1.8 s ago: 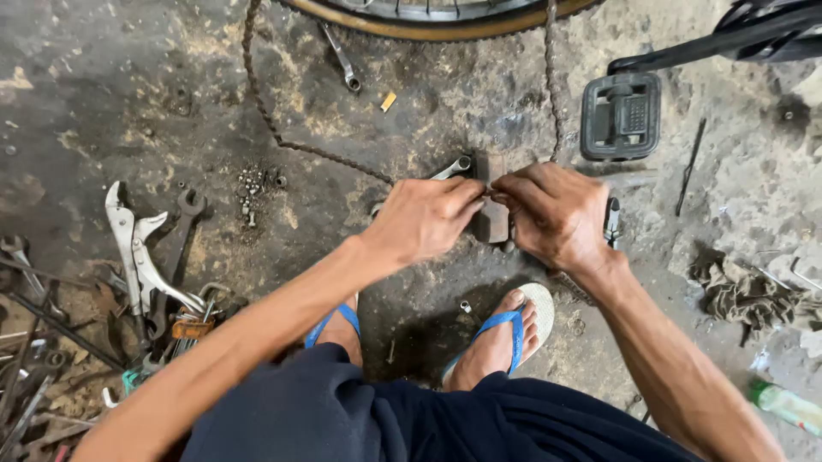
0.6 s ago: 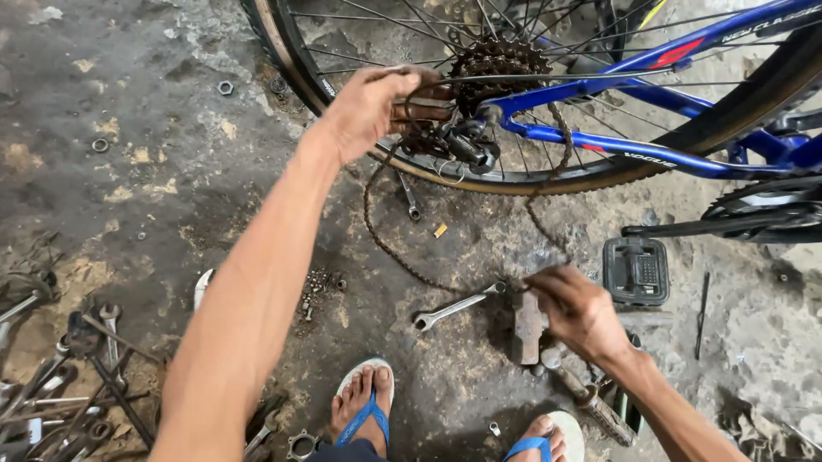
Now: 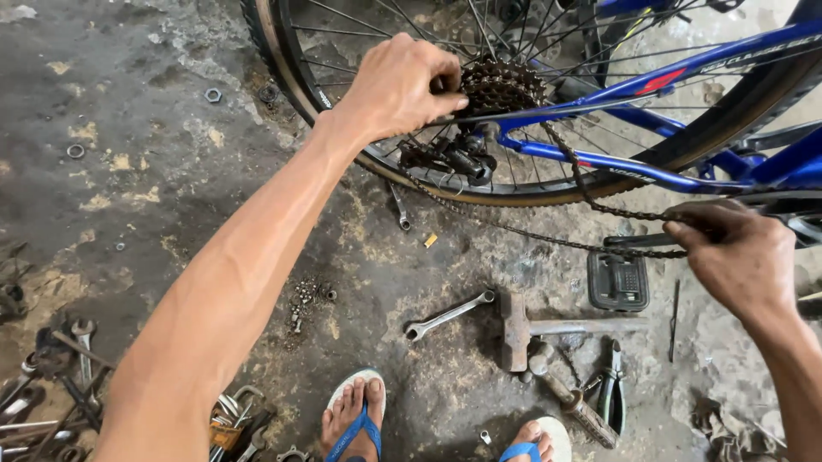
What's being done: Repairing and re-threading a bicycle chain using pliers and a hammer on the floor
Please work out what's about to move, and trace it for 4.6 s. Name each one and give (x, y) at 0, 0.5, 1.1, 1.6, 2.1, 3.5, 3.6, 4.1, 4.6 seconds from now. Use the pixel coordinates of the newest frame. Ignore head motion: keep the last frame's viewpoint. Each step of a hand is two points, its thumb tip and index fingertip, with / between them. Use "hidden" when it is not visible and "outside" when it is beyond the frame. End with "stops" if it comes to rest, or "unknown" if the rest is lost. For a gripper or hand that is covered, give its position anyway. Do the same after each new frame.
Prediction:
rusty bicycle chain: (527, 234) (549, 207) (506, 208) (471, 253) (461, 212) (444, 210) (440, 211) (442, 211) (447, 207)
left hand: (458, 101)/(454, 88) (434, 89)/(430, 77) (431, 54)/(427, 48) (399, 182)/(388, 155) (370, 159)/(375, 149) (381, 134)/(378, 134) (384, 141)/(378, 138) (390, 141)/(386, 151) (372, 156)/(370, 174)
right hand: (675, 232)/(678, 214) (800, 119)/(813, 120) (691, 130)/(691, 128) (643, 156)/(643, 157) (595, 210)/(590, 191) (484, 159)/(483, 141) (486, 158)/(485, 142) (486, 158)/(484, 141) (420, 221)/(416, 214)

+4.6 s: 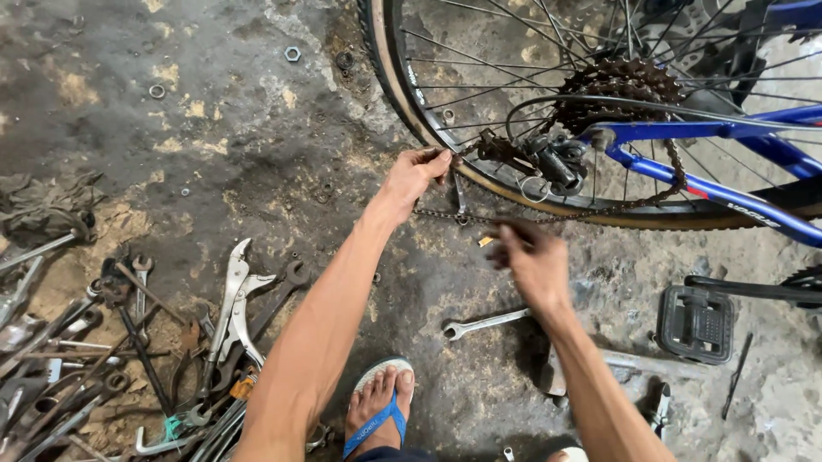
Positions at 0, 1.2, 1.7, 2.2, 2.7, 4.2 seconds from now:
rusty bicycle chain: (527, 219) (542, 227) (546, 232) (460, 218) hidden (550, 198)
Le Minerale plastic bottle: hidden hidden hidden outside outside (549, 318)
left hand: (459, 153)/(452, 171) (482, 161)/(476, 159) (481, 156)/(485, 147) (453, 150)/(461, 143) unknown
right hand: (500, 230)/(494, 221) (485, 173)/(478, 180) (482, 273)/(478, 277) outside outside (544, 234)/(521, 255)

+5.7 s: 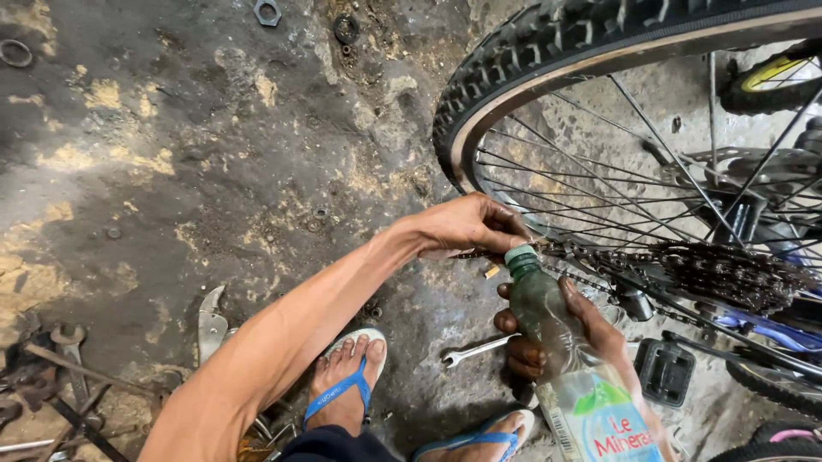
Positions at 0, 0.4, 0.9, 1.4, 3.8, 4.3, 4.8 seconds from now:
rusty bicycle chain: (578, 255) (571, 249) (569, 238) (558, 242) (515, 280) (537, 285) (543, 281)
Le Minerale plastic bottle: (581, 379) (565, 381) (520, 371) (537, 430) hidden hidden hidden
red-handled pliers: hidden hidden hidden hidden outside (480, 333) (482, 317)
left hand: (521, 251)/(529, 247) (519, 248)/(521, 249) (522, 235)/(502, 243) (515, 221)/(508, 224) (438, 237)/(447, 241) (457, 223)/(463, 217) (465, 217)/(468, 212)
right hand: (568, 281)/(504, 289) (556, 285)/(491, 292) (541, 297)/(491, 280) (566, 428)/(589, 399) (485, 424)/(484, 391) (457, 337)/(462, 308) (477, 319)/(459, 297)

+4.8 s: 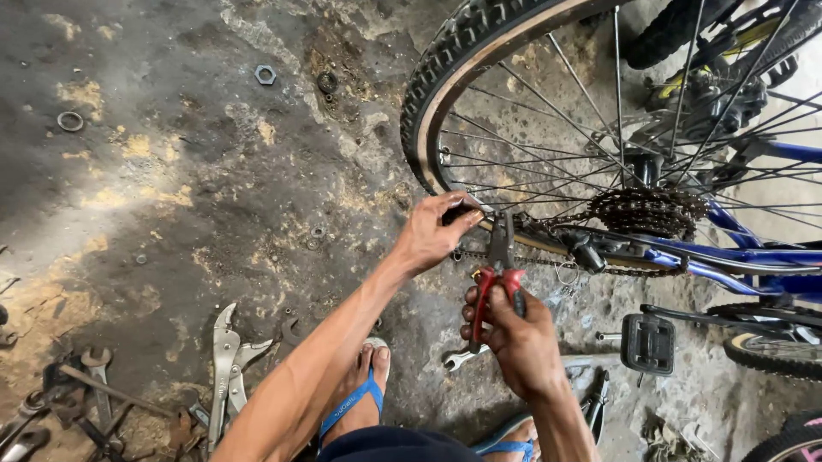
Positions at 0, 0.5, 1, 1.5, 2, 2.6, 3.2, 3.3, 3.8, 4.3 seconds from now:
left hand: (478, 220)/(480, 217) (469, 217)/(474, 213) (473, 222)/(472, 221) (470, 224)/(461, 228) (470, 226)/(467, 230) (483, 224)/(476, 229) (468, 226)/(466, 231) (473, 226)/(470, 230) (479, 229)/(467, 232) (469, 225)/(460, 229)
right hand: (498, 295)/(481, 283) (491, 290)/(479, 279) (479, 292)/(470, 275) (478, 293)/(491, 272) (480, 290)/(473, 288) (487, 304)/(504, 275) (475, 309)/(467, 286) (479, 315)/(467, 284) (478, 310)/(489, 281) (475, 307)/(479, 287)

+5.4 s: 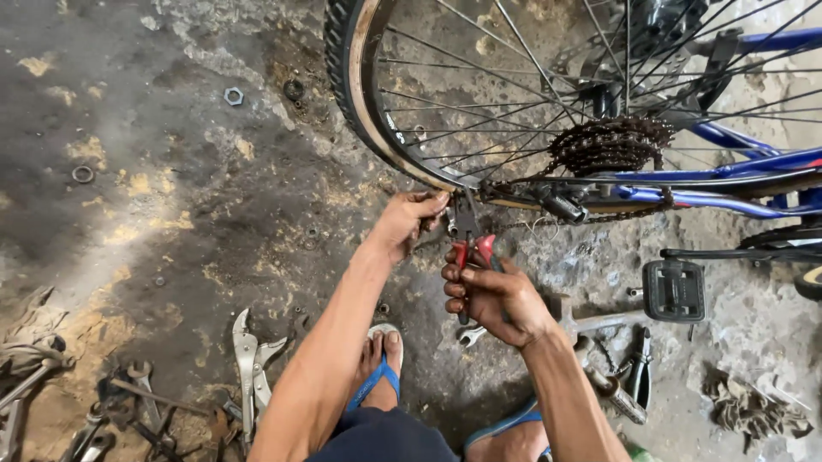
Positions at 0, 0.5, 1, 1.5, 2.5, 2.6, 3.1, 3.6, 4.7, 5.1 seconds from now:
left hand: (451, 193)/(445, 203) (442, 191)/(439, 200) (434, 200)/(432, 207) (445, 192)/(444, 189) (448, 173)/(448, 181) (451, 172)/(448, 179) (457, 177)/(455, 185) (440, 181)/(436, 189) (452, 176)/(443, 185) (458, 176)/(453, 192)
right hand: (466, 271)/(451, 250) (463, 269)/(457, 248) (459, 280)/(464, 251) (475, 278)/(486, 238) (466, 263)/(454, 250) (464, 264)/(455, 247) (462, 273)/(456, 244) (448, 263)/(463, 242) (466, 267)/(468, 264) (472, 268)/(469, 258)

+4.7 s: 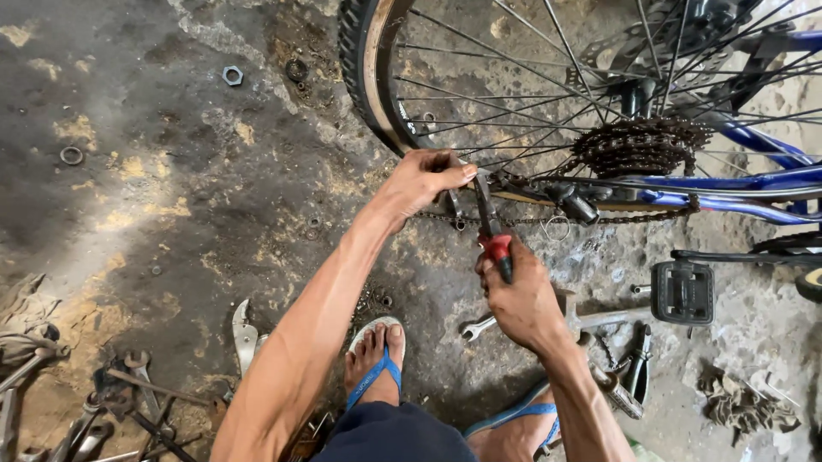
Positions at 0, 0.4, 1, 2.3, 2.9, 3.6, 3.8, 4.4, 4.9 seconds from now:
red-handled pliers: (493, 240) (497, 241) (484, 240) (485, 244) (484, 248) (477, 248) (482, 244) (464, 241) (474, 245)
left hand: (472, 174)/(461, 182) (480, 174)/(473, 190) (477, 172)/(465, 172) (468, 187)/(453, 197) (446, 184)/(450, 198) (439, 195)/(444, 202) (455, 190)/(459, 188) (441, 189)/(429, 199) (437, 192)/(419, 215)
right hand: (482, 267)/(483, 264) (489, 269)/(486, 258) (476, 268)/(488, 223) (489, 276)/(488, 235) (473, 283)/(468, 250) (463, 272)/(468, 252) (481, 271)/(460, 238) (469, 269)/(471, 222) (462, 266)/(472, 229)

